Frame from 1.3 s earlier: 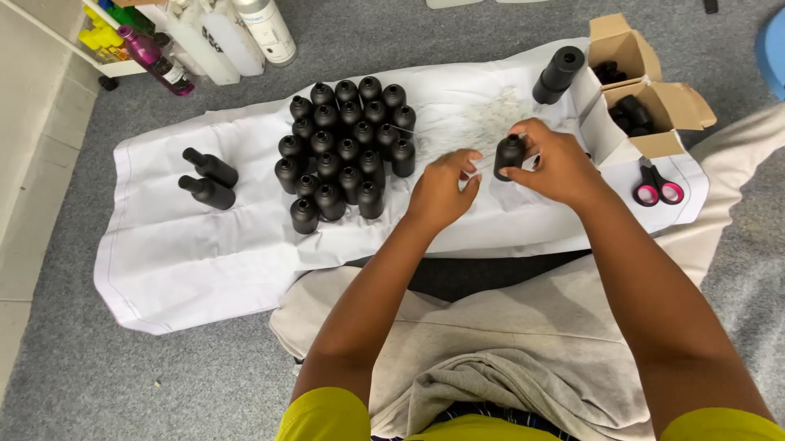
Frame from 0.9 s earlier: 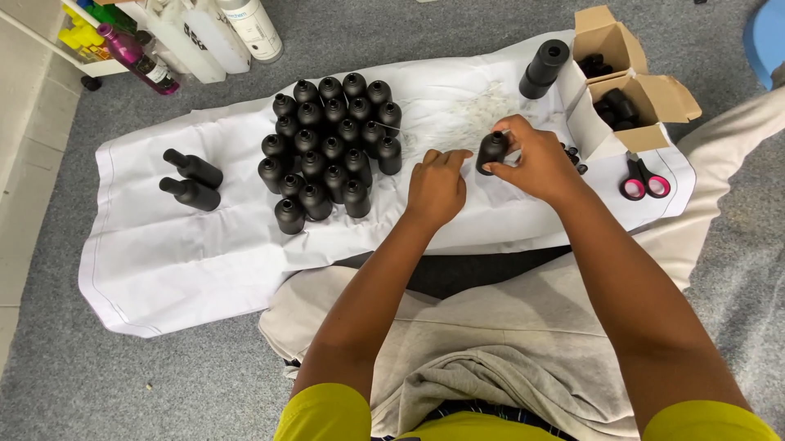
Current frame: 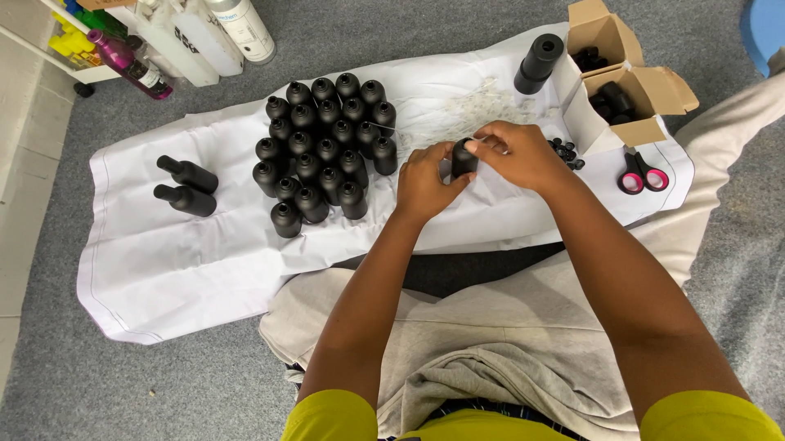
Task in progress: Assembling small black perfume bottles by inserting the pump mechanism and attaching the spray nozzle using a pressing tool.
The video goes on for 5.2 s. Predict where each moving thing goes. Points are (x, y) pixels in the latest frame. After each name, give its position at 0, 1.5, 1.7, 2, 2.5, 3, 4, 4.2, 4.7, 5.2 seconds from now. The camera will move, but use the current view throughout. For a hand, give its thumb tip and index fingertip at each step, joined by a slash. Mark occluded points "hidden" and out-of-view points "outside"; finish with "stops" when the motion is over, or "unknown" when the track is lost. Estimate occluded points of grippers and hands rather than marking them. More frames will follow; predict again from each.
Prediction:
white spray pump with dip tube: hidden hidden hidden (516, 92) (555, 96) (569, 69) (515, 44) (511, 47) (506, 56) (483, 83)
right hand: (473, 148)/(479, 140) (552, 111)/(558, 117) (552, 92)/(553, 92) (518, 98)/(523, 82) (554, 94)/(554, 84) (557, 79)/(578, 61) (508, 58)/(514, 33) (504, 58)/(513, 33) (499, 68)/(505, 45) (481, 96)/(480, 74)

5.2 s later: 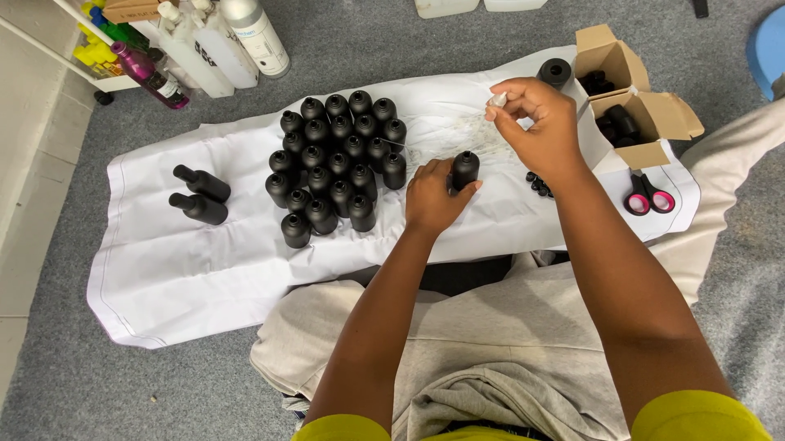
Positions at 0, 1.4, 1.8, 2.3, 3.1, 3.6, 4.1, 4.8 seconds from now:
white spray pump with dip tube: (497, 102) (489, 118) (485, 122) (480, 125) (473, 139) (473, 141) (472, 142) (469, 146)
right hand: (494, 114)/(494, 93) (481, 125)/(484, 113) (479, 130)/(480, 116) (474, 133)/(475, 118) (471, 147)/(470, 134) (470, 149)/(469, 137) (468, 150)/(468, 137) (468, 155)/(466, 140)

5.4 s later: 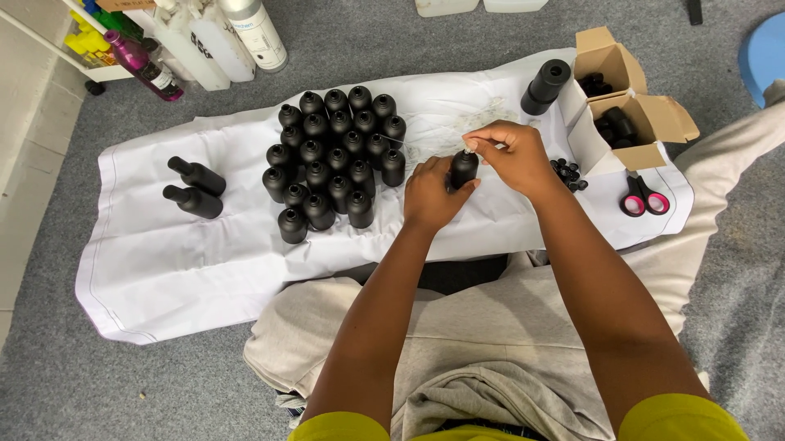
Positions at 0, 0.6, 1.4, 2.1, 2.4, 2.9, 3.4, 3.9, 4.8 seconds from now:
left hand: (473, 186)/(456, 163) (472, 184)/(455, 161) (469, 181)/(453, 152) (468, 175)/(450, 149) (469, 175)/(449, 149) (467, 175)/(448, 150) stops

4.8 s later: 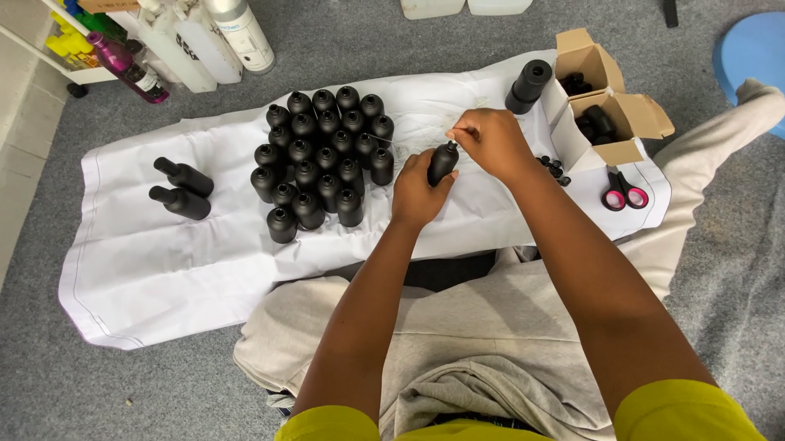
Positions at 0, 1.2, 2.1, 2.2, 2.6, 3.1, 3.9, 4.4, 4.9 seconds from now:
white spray pump with dip tube: (451, 135) (459, 138) (458, 138) (457, 137) (459, 136) (466, 142) (464, 143) (457, 138) (452, 135)
left hand: (455, 174)/(434, 152) (455, 173)/(436, 151) (457, 172)/(437, 150) (458, 170)/(438, 149) (468, 164)/(451, 151) (462, 171)/(457, 158) stops
right hand: (456, 133)/(457, 139) (460, 142)/(457, 130) (458, 140)/(457, 129) (457, 139)/(456, 127) (458, 138)/(456, 129) (468, 146)/(466, 138) (464, 146)/(463, 137) (463, 139)/(461, 137) (457, 135)/(458, 135)

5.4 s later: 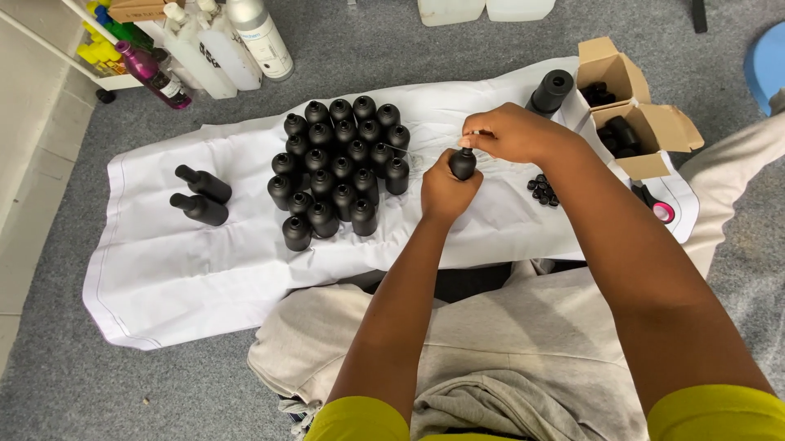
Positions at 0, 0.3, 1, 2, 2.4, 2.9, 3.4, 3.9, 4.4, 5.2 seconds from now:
right hand: (471, 134)/(464, 138) (463, 140)/(468, 147) (469, 136)/(493, 156) (474, 144)/(492, 164) (474, 144)/(494, 165) (490, 134)/(499, 164) (478, 146)/(464, 141) (471, 149)/(461, 142) (462, 150)/(454, 144) (467, 142)/(459, 144)

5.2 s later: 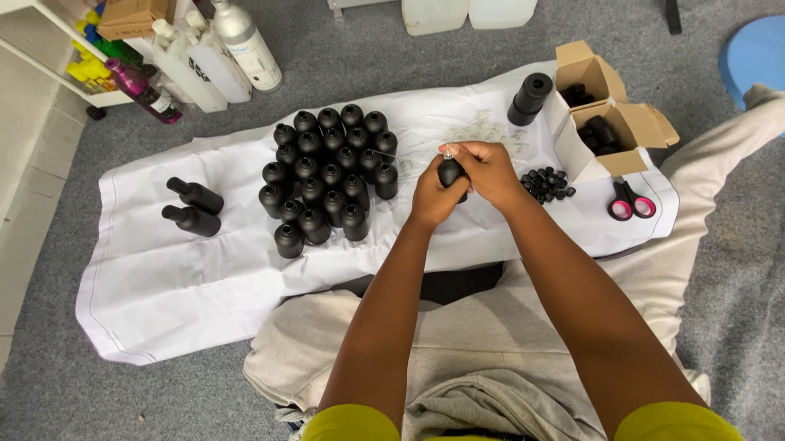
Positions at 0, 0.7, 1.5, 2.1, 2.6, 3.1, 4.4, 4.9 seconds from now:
small black perfume bottle: (451, 174) (450, 176) (453, 177) (452, 176) (455, 177) (467, 180) (450, 173) (448, 174)
white spray pump with dip tube: (448, 156) (452, 163) (456, 164) (454, 163) (458, 166) (472, 170) (456, 155) (453, 155)
small black collar ring: hidden hidden hidden hidden (588, 78) (584, 82) (465, 142) (470, 139)
left hand: (466, 182)/(464, 176) (466, 186)/(461, 167) (465, 187)/(463, 167) (464, 187)/(462, 168) (469, 185)/(462, 167) (490, 190)/(476, 171) (471, 177)/(454, 162) (470, 174)/(452, 161)
right hand: (453, 147)/(446, 149) (519, 97)/(506, 92) (581, 114)/(572, 103) (581, 100)/(574, 96) (594, 79)/(588, 73) (593, 81)/(583, 79) (470, 140)/(470, 130) (469, 143)/(477, 131)

